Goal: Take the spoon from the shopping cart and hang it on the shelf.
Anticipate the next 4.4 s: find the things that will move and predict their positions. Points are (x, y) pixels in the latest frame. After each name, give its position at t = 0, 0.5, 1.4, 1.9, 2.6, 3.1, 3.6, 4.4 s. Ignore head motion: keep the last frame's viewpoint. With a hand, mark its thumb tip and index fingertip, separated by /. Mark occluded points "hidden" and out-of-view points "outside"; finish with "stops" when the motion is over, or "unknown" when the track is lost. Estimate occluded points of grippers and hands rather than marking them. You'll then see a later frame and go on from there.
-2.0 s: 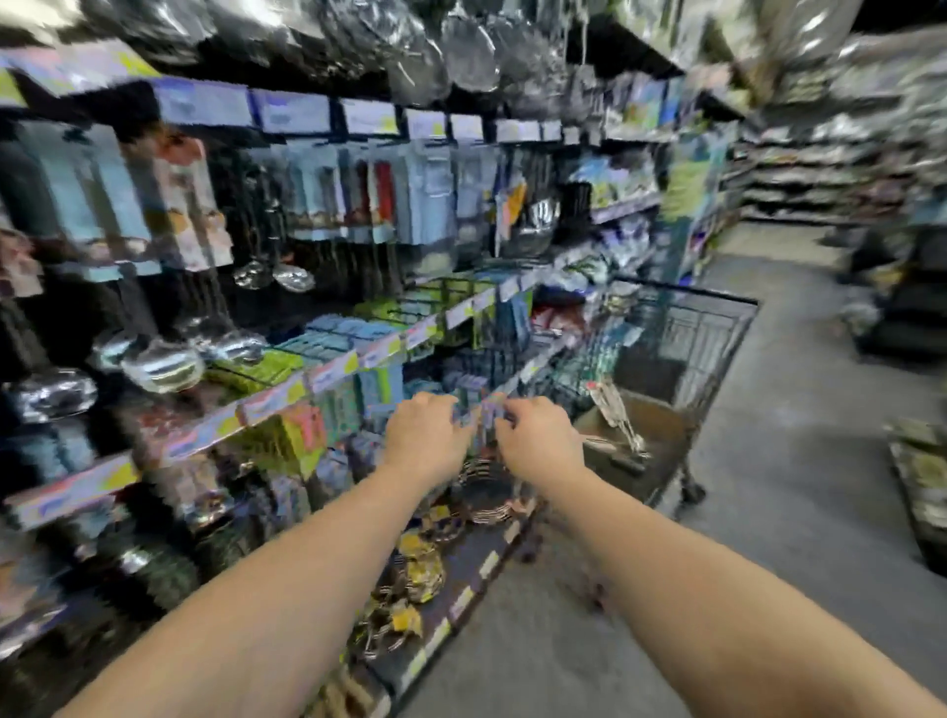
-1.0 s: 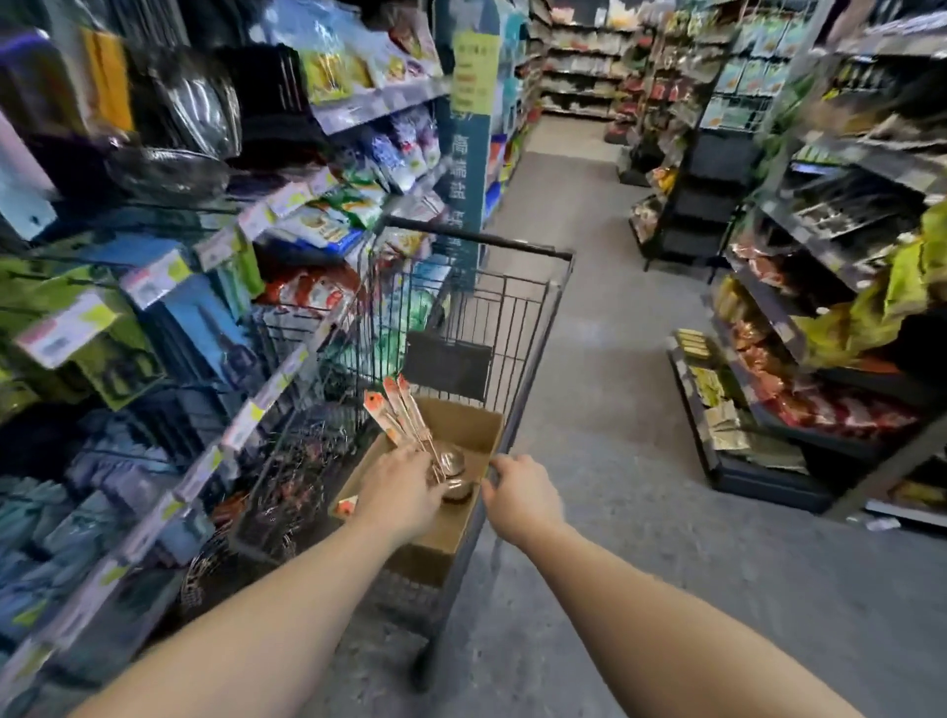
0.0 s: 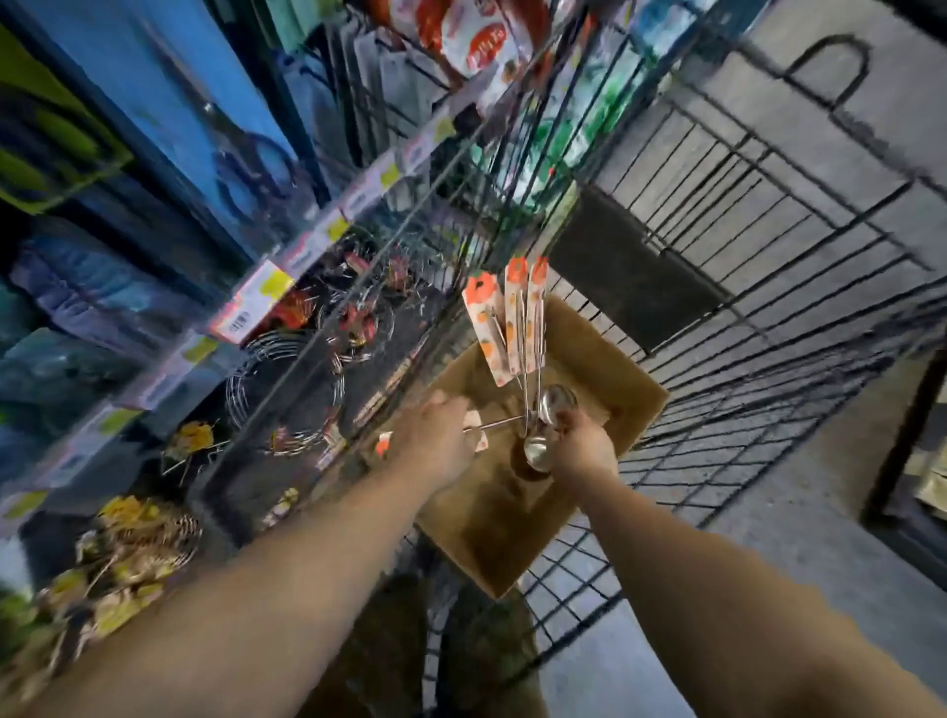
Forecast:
steel ladle on orange-print card: (539, 333) (538, 348) (523, 346) (475, 350) (452, 323) (208, 504) hidden hidden
steel ladle on orange-print card: (522, 360) (522, 360) (523, 358) (523, 358) (557, 350) (453, 501) hidden hidden
left hand: (481, 425)/(469, 408) (497, 427)/(485, 416) (525, 415)/(510, 407) (467, 414)/(468, 414) (444, 414)/(444, 417) (268, 701)/(271, 644) unknown
right hand: (550, 429)/(555, 418) (534, 389)/(528, 387) (510, 391)/(511, 389) (524, 395)/(527, 385) (533, 406)/(529, 401) (420, 587)/(424, 569) unknown

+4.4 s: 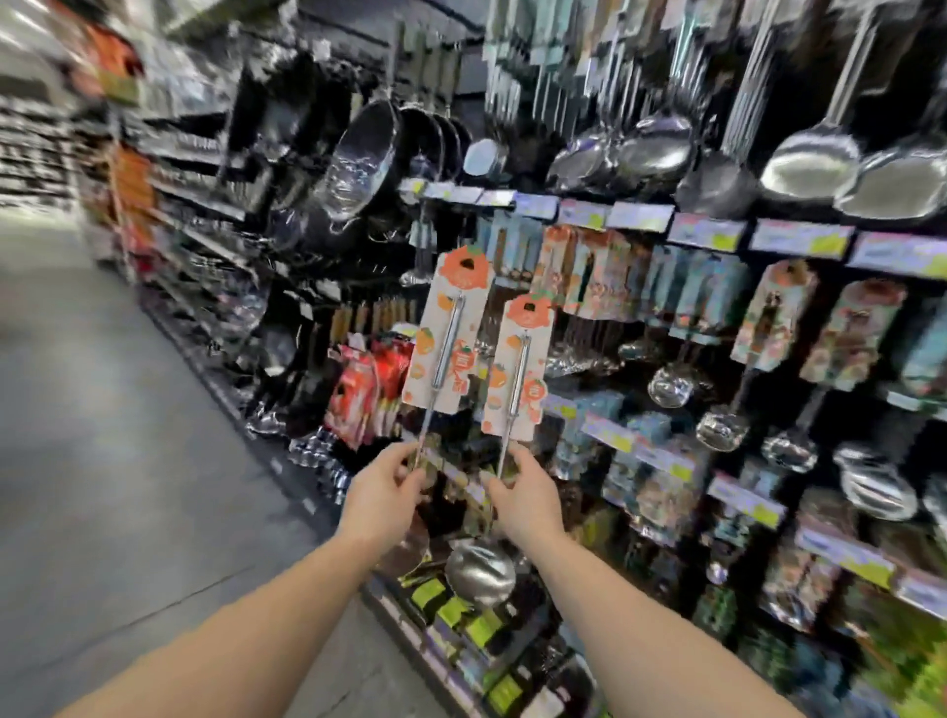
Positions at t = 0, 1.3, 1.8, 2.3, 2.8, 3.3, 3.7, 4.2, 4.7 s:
steel ladle on orange-print card: (429, 412) (473, 312) (469, 317) (474, 321) (477, 323) (493, 318) (518, 308) (524, 300) (534, 297)
steel ladle on orange-print card: (507, 437) (520, 302) (530, 310) (515, 300) (518, 300) (516, 287) hidden hidden hidden
left hand: (422, 470)/(426, 452) (459, 335)/(463, 325) (453, 341)/(459, 334) (460, 345)/(465, 338) (463, 347)/(468, 338) (478, 347)/(485, 340) (498, 335)/(508, 326) (504, 324)/(516, 319) (506, 336)/(511, 327)
right hand: (486, 471)/(503, 441) (509, 316)/(526, 303) (518, 329)/(535, 321) (505, 316)/(516, 311) (510, 313)/(529, 306) (480, 317)/(487, 318) (503, 310)/(526, 307) (513, 304)/(516, 298) (522, 324)/(547, 317)

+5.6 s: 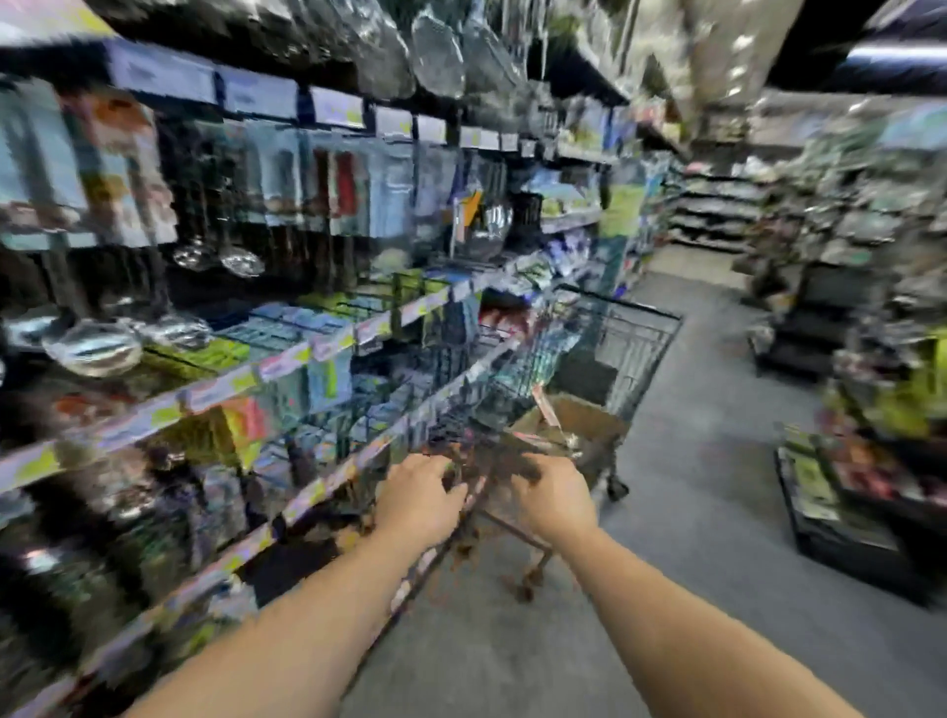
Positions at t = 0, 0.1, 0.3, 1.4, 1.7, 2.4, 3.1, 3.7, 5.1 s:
steel ladle on orange-print card: (553, 420) (553, 420) (553, 420) (553, 420) (550, 418) (532, 393) (525, 390) (514, 353) hidden
steel ladle on orange-print card: (530, 440) (530, 440) (530, 440) (530, 440) (530, 440) (530, 440) (554, 440) (544, 366) hidden
left hand: (470, 478)/(453, 468) (512, 466)/(497, 453) (544, 434)/(532, 424) (558, 395)/(549, 396) (549, 418)/(539, 419) (546, 417)/(545, 418) (538, 411)/(540, 410) (535, 384)/(537, 385) unknown
right hand: (511, 478)/(513, 465) (553, 468)/(558, 450) (573, 440)/(579, 430) (580, 394)/(578, 396) (559, 423)/(559, 428) (537, 400)/(536, 401) (573, 436)/(570, 439) (552, 385)/(550, 387) unknown

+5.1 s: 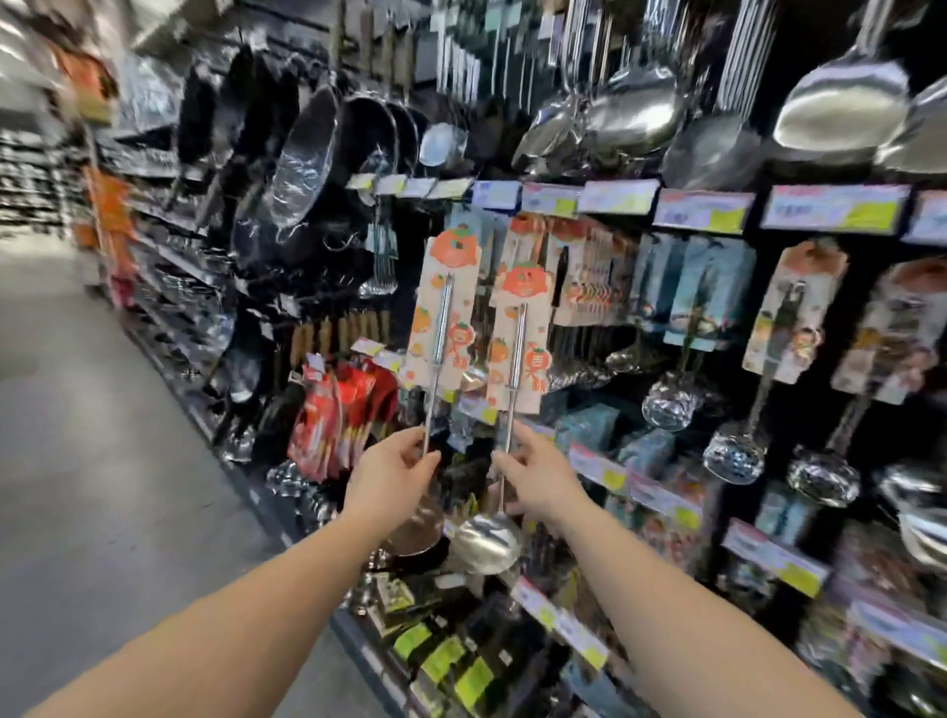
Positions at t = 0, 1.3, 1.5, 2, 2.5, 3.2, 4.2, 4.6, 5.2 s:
steel ladle on orange-print card: (434, 388) (445, 285) (447, 284) (448, 304) (436, 321) (474, 318) (500, 310) (506, 311) (522, 313)
steel ladle on orange-print card: (512, 412) (475, 310) (478, 305) (501, 311) (504, 307) hidden hidden hidden hidden
left hand: (436, 448)/(436, 439) (424, 322)/(434, 322) (430, 322)/(439, 321) (428, 338)/(439, 337) (422, 356)/(417, 362) (444, 349)/(453, 345) (439, 343)/(446, 334) (440, 346)/(448, 338) (468, 380)/(480, 373)
right hand: (493, 452)/(504, 420) (459, 334)/(471, 322) (462, 323)/(479, 311) (484, 334)/(505, 324) (491, 345)/(499, 344) (454, 331)/(472, 321) (485, 322)/(503, 313) (485, 340)/(512, 329) (494, 373)/(508, 372)

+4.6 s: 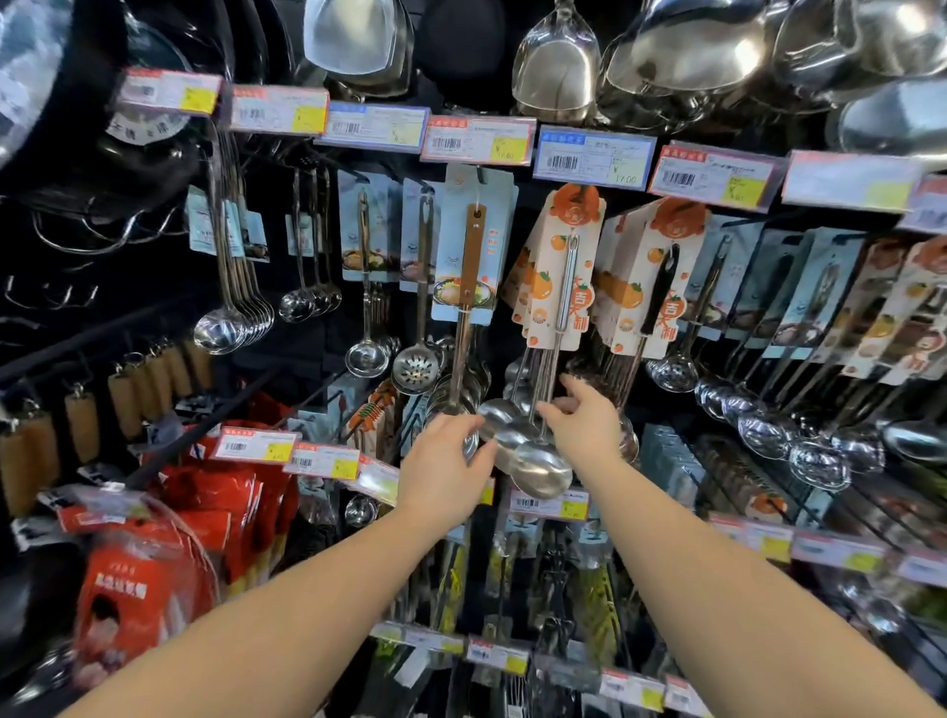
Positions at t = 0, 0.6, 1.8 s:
left hand: (492, 434)/(482, 409) (523, 465)/(521, 443) (530, 422)/(509, 366)
right hand: (541, 397)/(564, 369) (545, 438)/(552, 427) (524, 404)/(553, 359)

